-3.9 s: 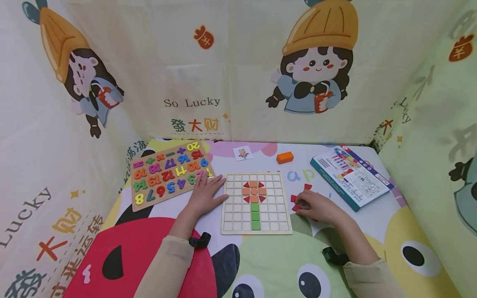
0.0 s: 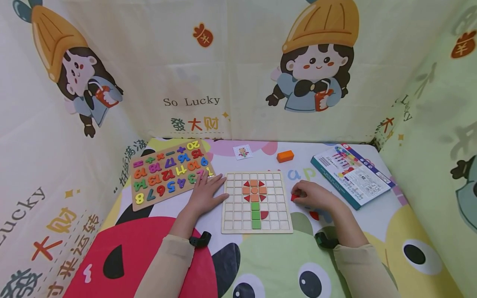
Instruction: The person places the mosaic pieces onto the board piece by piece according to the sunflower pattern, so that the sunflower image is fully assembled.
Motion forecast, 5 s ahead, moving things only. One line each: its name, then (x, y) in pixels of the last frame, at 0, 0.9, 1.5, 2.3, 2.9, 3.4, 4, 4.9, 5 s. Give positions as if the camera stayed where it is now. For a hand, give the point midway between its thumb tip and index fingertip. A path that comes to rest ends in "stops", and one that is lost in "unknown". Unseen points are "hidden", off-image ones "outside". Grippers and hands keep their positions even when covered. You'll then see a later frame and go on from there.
red quarter-circle mosaic piece: (294, 196) (294, 195) (294, 190) (291, 192) (269, 199) (265, 206) stops
right hand: (295, 200) (291, 199) (291, 195) (293, 196) (273, 202) (266, 209) (266, 208) (284, 198) (291, 196)

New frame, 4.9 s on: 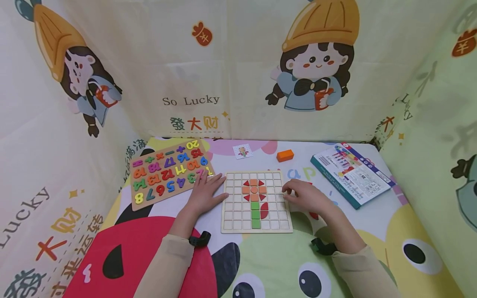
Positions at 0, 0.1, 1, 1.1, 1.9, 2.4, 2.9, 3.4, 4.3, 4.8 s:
red quarter-circle mosaic piece: hidden hidden (311, 192) (311, 191) (309, 190) (292, 193) (272, 202) stops
right hand: (284, 197) (291, 196) (313, 194) (312, 194) (310, 194) (292, 197) (272, 207) stops

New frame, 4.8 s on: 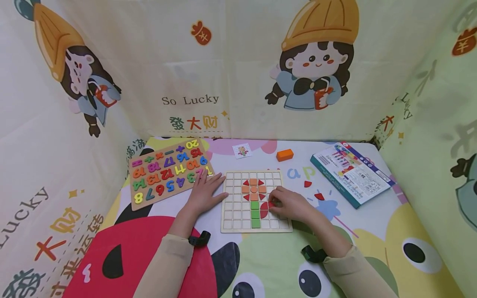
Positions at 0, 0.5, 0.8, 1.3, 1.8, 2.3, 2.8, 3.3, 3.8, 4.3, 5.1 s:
red quarter-circle mosaic piece: (314, 214) (314, 214) (314, 214) (314, 214) (313, 213) (310, 209) (305, 202) (297, 199) (272, 202) (253, 207) (246, 213)
right hand: (269, 208) (270, 208) (276, 203) (299, 202) (310, 212) (310, 211) (309, 205) (302, 203) (276, 205) (255, 212) (247, 218)

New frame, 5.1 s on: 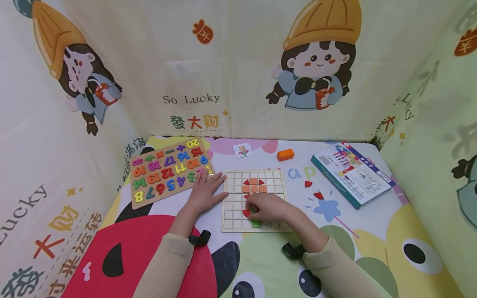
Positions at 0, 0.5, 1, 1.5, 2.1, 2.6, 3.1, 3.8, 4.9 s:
red quarter-circle mosaic piece: (319, 195) (319, 195) (319, 195) (319, 195) (318, 195) (315, 194) (314, 192) (312, 194) (309, 189)
right hand: (247, 217) (251, 213) (278, 198) (310, 185) (320, 199) (318, 197) (317, 195) (314, 195) (310, 194)

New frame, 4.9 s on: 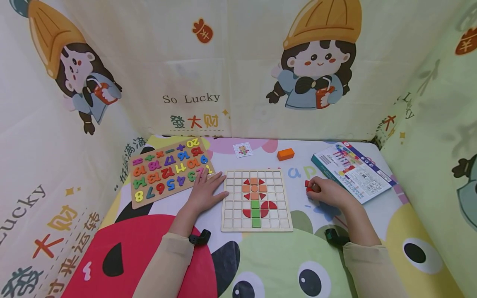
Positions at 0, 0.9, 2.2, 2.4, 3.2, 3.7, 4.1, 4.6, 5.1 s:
red quarter-circle mosaic piece: (309, 189) (277, 190) (246, 204) stops
right hand: (310, 193) (275, 194) (244, 208) (244, 208) (245, 204) (267, 195) (299, 183) (306, 185) (305, 186)

